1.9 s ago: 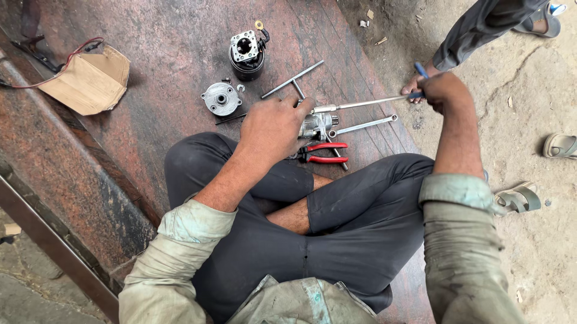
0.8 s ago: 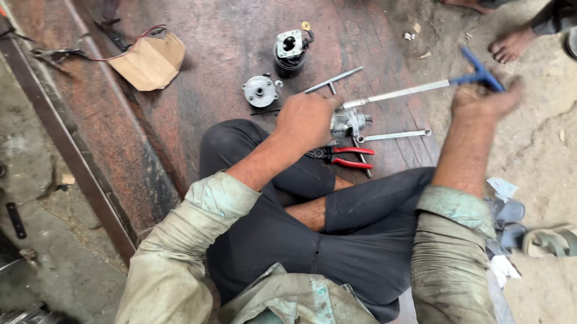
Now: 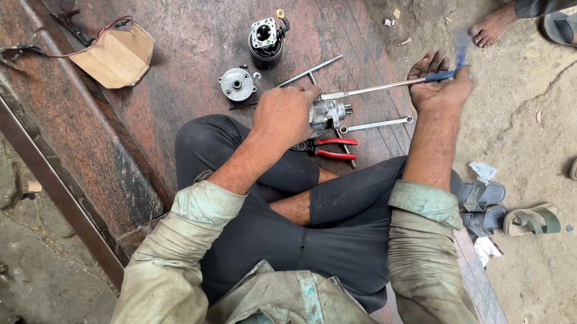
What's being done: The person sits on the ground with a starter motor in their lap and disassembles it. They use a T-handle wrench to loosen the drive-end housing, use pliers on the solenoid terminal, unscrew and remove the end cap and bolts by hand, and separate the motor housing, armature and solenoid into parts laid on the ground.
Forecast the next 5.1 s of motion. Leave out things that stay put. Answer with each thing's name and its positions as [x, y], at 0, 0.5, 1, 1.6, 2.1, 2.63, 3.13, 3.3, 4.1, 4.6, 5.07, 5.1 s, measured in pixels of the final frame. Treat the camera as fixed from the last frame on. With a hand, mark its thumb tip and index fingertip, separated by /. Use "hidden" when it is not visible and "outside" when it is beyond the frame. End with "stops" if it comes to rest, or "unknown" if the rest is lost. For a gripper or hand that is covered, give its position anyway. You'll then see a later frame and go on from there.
blue T-handle socket wrench: [398, 85] [400, 85] [396, 87] [397, 86] [396, 90] [397, 89] [393, 85] [392, 86] [402, 77] [407, 71] [412, 60] [412, 59]
starter motor with silver housing: [320, 115] [320, 116] [320, 115] [318, 110] [318, 111] [309, 118] [306, 115] [306, 116] [322, 118] [316, 112] stops
left hand: [302, 121]/[314, 92] [304, 122]/[316, 91] [321, 139]/[318, 92] [327, 134]/[316, 94] [327, 129]/[314, 95] [322, 96]/[311, 94] [315, 89]/[309, 91] [315, 87]/[311, 89] [341, 90]/[327, 86] [320, 126]/[318, 97] [317, 137]/[305, 97] [317, 137]/[305, 98]
right hand: [469, 71]/[445, 57] [454, 68]/[444, 64] [454, 70]/[442, 66] [453, 72]/[443, 65] [458, 81]/[445, 69] [454, 81]/[443, 66] [448, 84]/[440, 64] [448, 83]/[441, 67] unknown

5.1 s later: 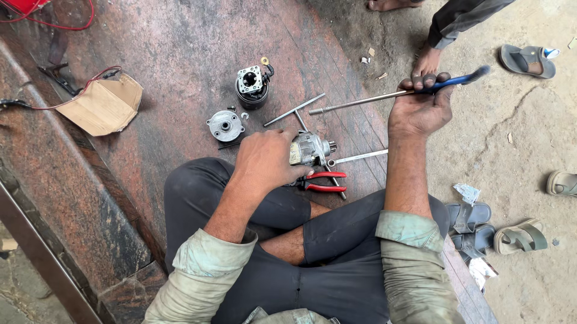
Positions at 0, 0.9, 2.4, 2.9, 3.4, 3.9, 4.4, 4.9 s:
blue T-handle socket wrench: [389, 95] [452, 128] [387, 151] [393, 138] [390, 144] [393, 129] [389, 138] [384, 139]
left hand: [307, 175]/[293, 137] [311, 168]/[309, 134] [309, 167]/[308, 129] [305, 170]/[297, 141] stops
right hand: [449, 85]/[438, 81] [570, 113]/[545, 124] [428, 130]/[417, 141] [422, 105]/[448, 114] [423, 106]/[450, 117] [472, 84]/[457, 88] [435, 115]/[424, 110] [437, 112]/[416, 108]

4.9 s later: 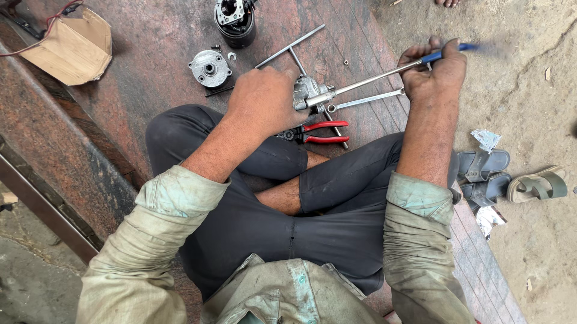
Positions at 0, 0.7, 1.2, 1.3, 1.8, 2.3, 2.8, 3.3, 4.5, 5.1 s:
blue T-handle socket wrench: [388, 73] [391, 72] [388, 79] [388, 77] [400, 71] [372, 50] [356, 43] stops
starter motor with silver housing: [303, 94] [304, 94] [303, 94] [303, 93] [304, 96] [308, 97] [305, 96] [287, 97] [296, 100] [293, 100]
left hand: [303, 114]/[287, 84] [303, 115]/[287, 84] [308, 115]/[291, 72] [308, 115]/[293, 71] [305, 120]/[296, 73] [303, 111]/[306, 77] [309, 116]/[315, 102] [316, 110]/[319, 102] [290, 133]/[293, 78] [284, 125]/[290, 77]
right hand: [461, 42]/[435, 38] [451, 46]/[437, 42] [460, 56]/[437, 46] [459, 56]/[435, 43] [467, 58]/[454, 47] [427, 54]/[411, 55] [370, 95]/[377, 97] [364, 162]/[370, 157] [322, 117]/[326, 107] [301, 121]/[309, 104]

